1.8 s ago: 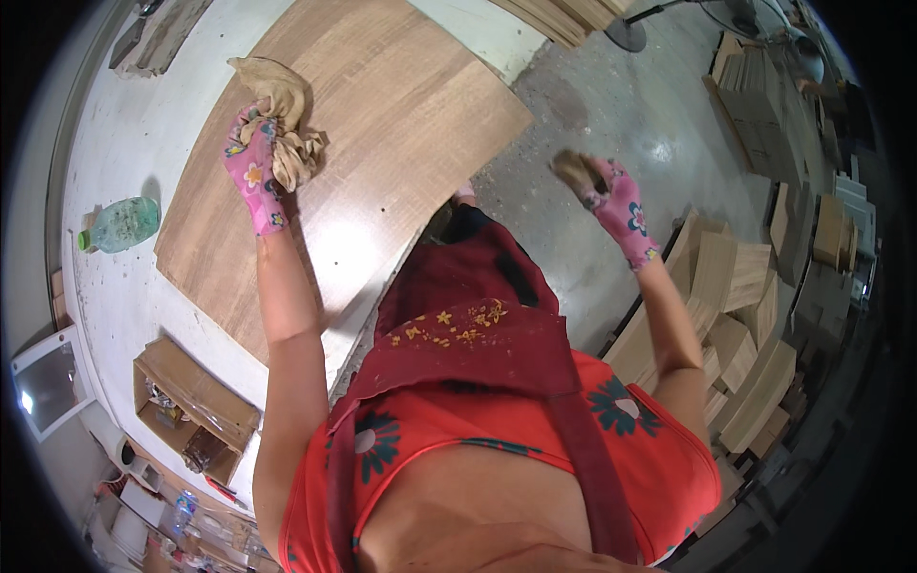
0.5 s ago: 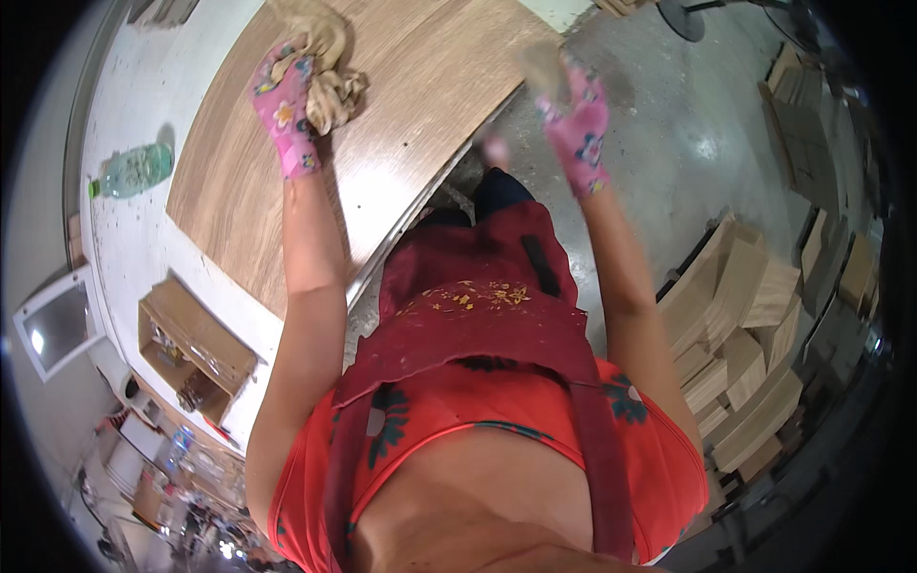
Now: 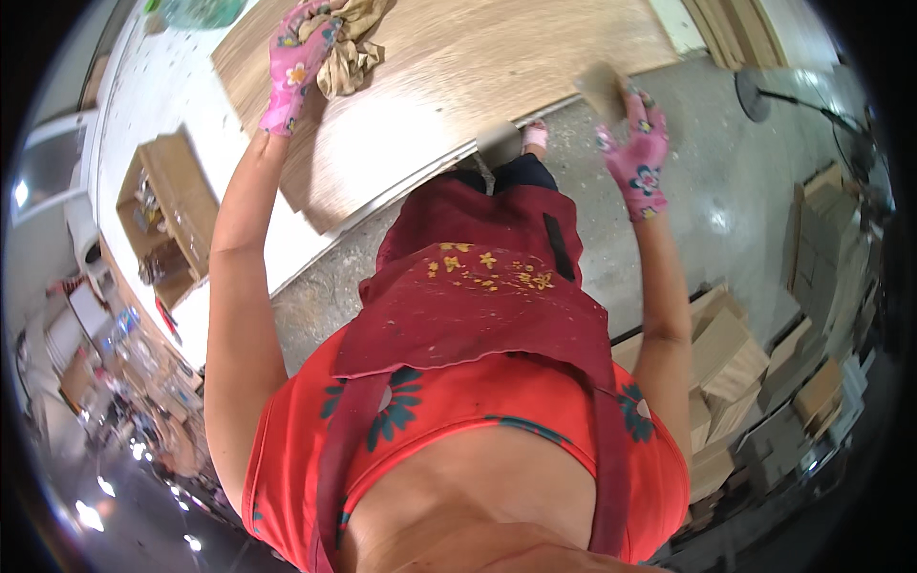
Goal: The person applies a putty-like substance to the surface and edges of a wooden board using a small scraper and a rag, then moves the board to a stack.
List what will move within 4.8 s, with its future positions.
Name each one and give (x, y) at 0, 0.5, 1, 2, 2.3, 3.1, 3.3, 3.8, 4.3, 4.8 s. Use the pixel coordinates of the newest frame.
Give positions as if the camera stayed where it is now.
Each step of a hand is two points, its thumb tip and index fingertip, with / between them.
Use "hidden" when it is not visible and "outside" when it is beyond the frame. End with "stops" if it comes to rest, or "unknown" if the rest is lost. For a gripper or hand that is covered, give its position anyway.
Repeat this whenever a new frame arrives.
crumpled beige rag: (350, 46) (361, 75) (351, 59) (628, 98) (672, 89) (372, 215) (290, 266) (294, 120) outside outside
small flat scraper: (602, 92) (321, 231) (657, 97) (689, 44) (710, 89) outside outside outside outside outside
wood-grain board: (437, 64) (437, 70) (442, 70) (466, 7) (499, 0) (437, 51) (438, 49) (441, 43) (455, 33) (482, 29)
left hand: (341, 20)/(338, 2) (343, 39)/(336, 20) (332, 46)/(327, 26) (615, 102)/(659, 56) (679, 86)/(718, 51) (360, 226)/(340, 188) (274, 258)/(246, 248) (283, 118)/(242, 107) outside outside
right hand: (587, 126)/(607, 88) (349, 243)/(336, 232) (659, 119)/(662, 80) (690, 57)/(691, 48) (722, 98)/(706, 78) outside outside outside outside outside

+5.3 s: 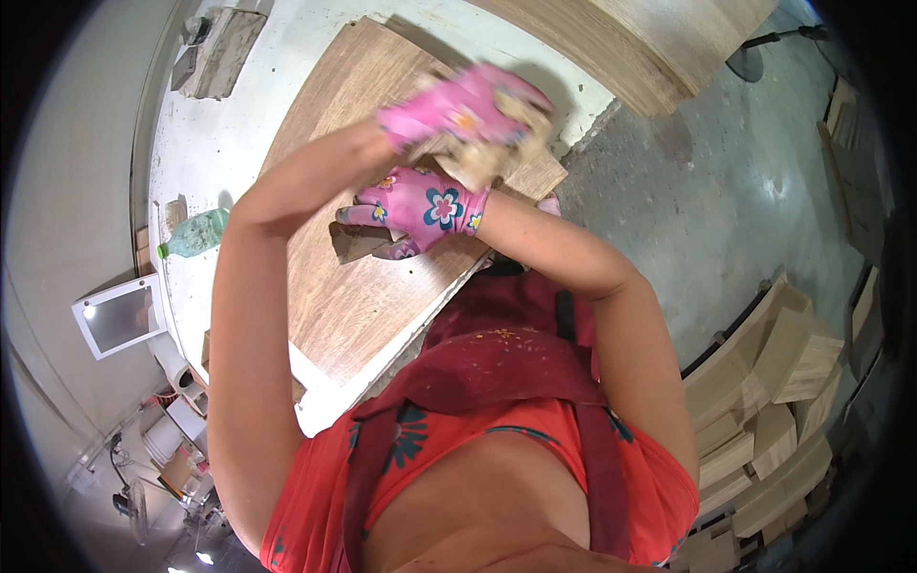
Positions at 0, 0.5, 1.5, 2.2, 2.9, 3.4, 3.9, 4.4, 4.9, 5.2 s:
crumpled beige rag: (494, 148) (437, 73) (359, 380) (330, 373) (298, 23) outside (594, 37) (391, 178) (331, 243) (380, 237)
small flat scraper: (358, 239) (367, 231) (440, 56) (560, 173) (833, 175) (801, 86) (776, 34) (467, 79) (334, 372) (261, 283)
wood-grain board: (387, 201) (375, 205) (391, 262) (399, 273) outside outside outside outside stops
wood-grain board: hidden hidden (358, 198) (358, 198) (358, 198) (358, 198) (358, 198) (358, 198) (341, 216) (372, 223)
left hand: (513, 130)/(545, 112) (438, 46)/(448, 19) (349, 388)/(341, 375) (317, 373)/(318, 362) (291, 0)/outside outside (640, 56)/(636, 11) (367, 169)/(336, 157) (372, 318)/(367, 290) (341, 222)/(333, 185)
right hand: (384, 254)/(350, 220) (397, 239)/(354, 207) (448, 71)/(460, 37) (572, 184)/(573, 153) (853, 204)/(844, 169) (794, 91)/(799, 83) (751, 51)/(772, 42) (443, 95)/(454, 33) (345, 371)/(329, 367) (265, 290)/(261, 281)

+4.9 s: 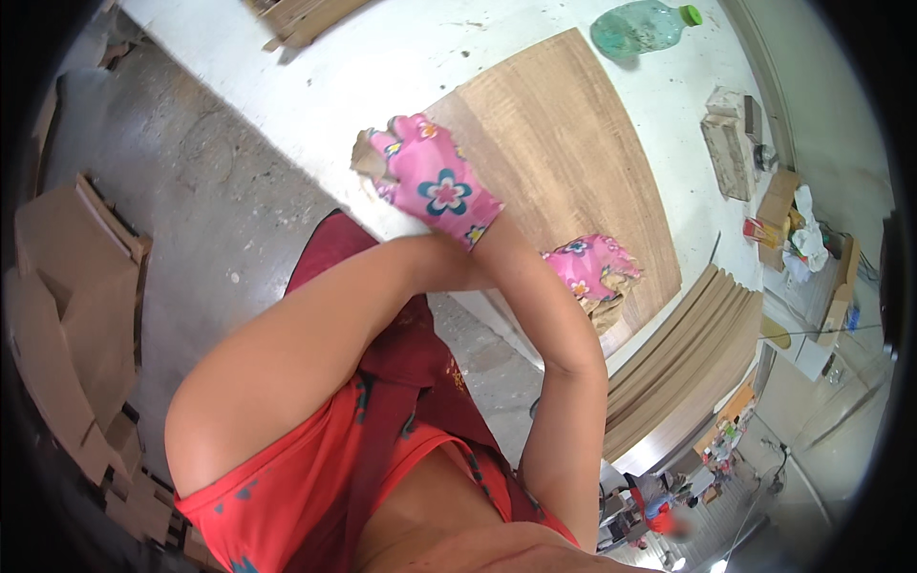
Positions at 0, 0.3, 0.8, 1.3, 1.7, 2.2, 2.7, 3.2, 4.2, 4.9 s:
crumpled beige rag: (605, 305) (575, 313) (621, 278) (558, 309) (585, 311) (553, 309) (582, 296) (582, 298) (575, 291) (574, 284)
small flat scraper: (371, 153) (528, 57) (394, 156) (576, 35) (632, 131) (576, 29) (673, 267) (638, 167) (587, 360) (627, 325)
wood-grain board: (552, 186) (524, 202) (543, 184) (522, 188) (517, 191) (516, 186) (547, 207) (547, 205) (543, 223) (547, 221)
left hand: (490, 270)/(506, 248) (602, 293)/(620, 275) (548, 277)/(548, 275) (600, 300)/(619, 282) (599, 303)/(621, 286) (592, 296)/(608, 288) (591, 286)/(622, 285) (585, 278)/(619, 279) (595, 273)/(615, 260) (587, 257)/(613, 258)
right hand: (381, 180)/(379, 142) (522, 65)/(526, 52) (409, 183)/(410, 152) (578, 44)/(584, 38) (637, 143)/(644, 124) (578, 41)/(585, 35) (671, 274)/(678, 269) (634, 186)/(641, 178) (575, 368)/(594, 363) (619, 330)/(637, 327)

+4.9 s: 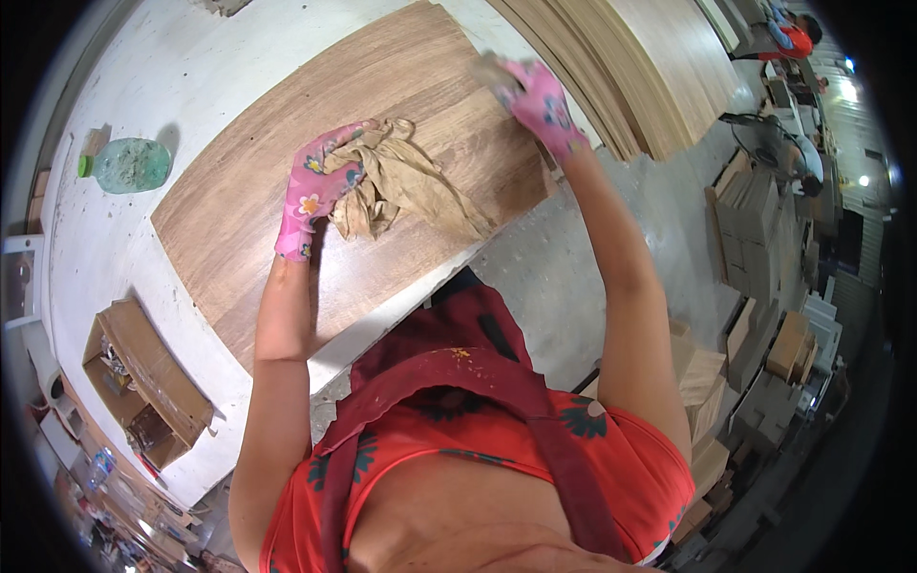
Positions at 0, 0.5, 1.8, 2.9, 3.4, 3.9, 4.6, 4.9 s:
crumpled beige rag: (397, 179) (393, 178) (321, 120) (281, 238) (275, 222) (312, 277) (527, 171) (568, 161)
small flat scraper: (491, 74) (523, 118) (548, 163) hidden (497, 195) (530, 98) (549, 86) (622, 148)
wood-grain board: (358, 175) (353, 174) (349, 173) (368, 191) (353, 195) (357, 197) (349, 180) (345, 183)
left hand: (359, 168)/(366, 127) (359, 164)/(366, 125) (288, 130)/(269, 114) (252, 236)/(226, 205) (249, 235)/(230, 211) (301, 319)/(278, 276) (520, 168)/(539, 120) (555, 136)/(562, 116)
right hand: (495, 88)/(498, 59) (526, 134)/(529, 101) (534, 184)/(552, 157) (300, 399)/(290, 392) (506, 207)/(494, 185) (530, 101)/(526, 71) (549, 113)/(555, 102) (621, 159)/(631, 133)

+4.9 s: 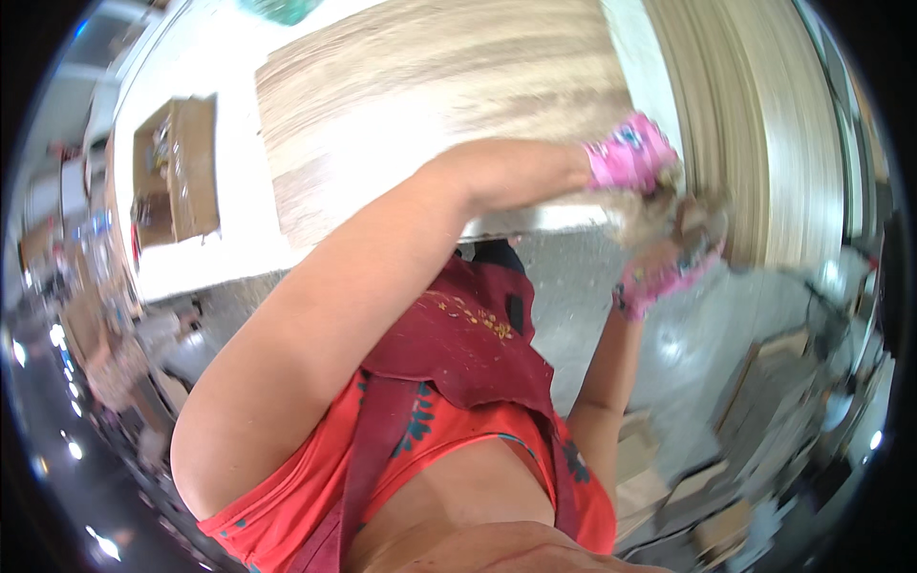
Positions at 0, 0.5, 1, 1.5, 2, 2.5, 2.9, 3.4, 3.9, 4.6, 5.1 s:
crumpled beige rag: (648, 211) (415, 217) (318, 201) (294, 52) (445, 16) (597, 72) (427, 162) (275, 195) (229, 171) (197, 212) (245, 250)
small flat scraper: (701, 225) (631, 57) (633, 47) (627, 56) (615, 52) (658, 79) (629, 47) (611, 182) (668, 229) (788, 246) (714, 228)
wood-grain board: (444, 107) (440, 112) (446, 99) (437, 100) (444, 108) (448, 108) (441, 110) (429, 168) (425, 148) (386, 170) (430, 138)
left hand: (650, 181)/(666, 167) (406, 237)/(414, 193) (307, 217)/(279, 189) (285, 47)/(276, 37) (449, 4)/outside (599, 67)/(625, 49) (421, 161)/(428, 119) (261, 185)/(255, 169) (204, 178)/(212, 162) (197, 235)/(194, 216) (236, 258)/(240, 245)
right hand: (694, 232)/(718, 219) (625, 70)/(655, 66) (626, 57)/(657, 55) (628, 77)/(655, 63) (614, 73)/(647, 59) (656, 90)/(672, 89) (630, 63)/(657, 59) (608, 190)/(637, 183) (664, 240)/(684, 225) (781, 301)/(769, 219) (716, 231)/(725, 206)

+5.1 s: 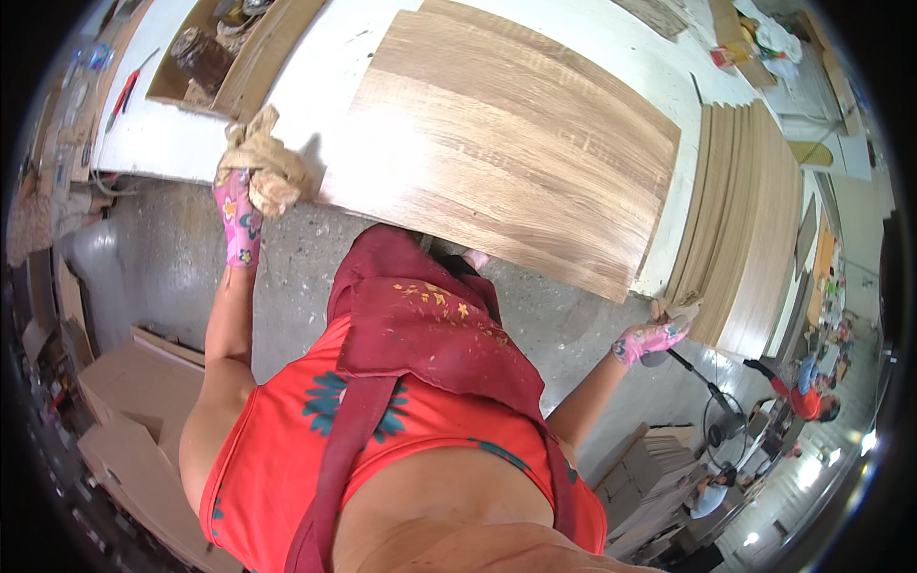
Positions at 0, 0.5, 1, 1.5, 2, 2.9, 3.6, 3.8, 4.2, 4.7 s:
crumpled beige rag: (266, 162) (565, 169) (524, 198) (569, 147) (542, 207) (576, 190) (574, 186) (575, 186) (566, 178) (567, 177)
small flat scraper: (682, 314) (366, 164) (360, 119) (353, 144) (432, 19) (596, 89) (657, 133) (684, 150) (643, 209) (618, 301)
wood-grain board: (509, 158) (496, 140) (479, 161) (477, 159) (485, 151) (498, 156) (522, 149) stops
left hand: (256, 165)/(262, 154) (487, 207)/(499, 190) (473, 211)/(493, 203) (482, 205)/(506, 193) (569, 182)/(585, 155) (561, 187)/(592, 176) (562, 184)/(594, 172) (564, 183)/(594, 170) (563, 176)/(584, 159) (564, 174)/(584, 158)
right hand: (686, 316)/(693, 302) (391, 184)/(381, 139) (376, 117)/(373, 103) (369, 132)/(373, 117) (439, 32)/(455, 12) (595, 102)/(606, 84) (650, 136)/(657, 132) (679, 156)/(691, 156) (636, 223)/(654, 215) (614, 313)/(636, 302)

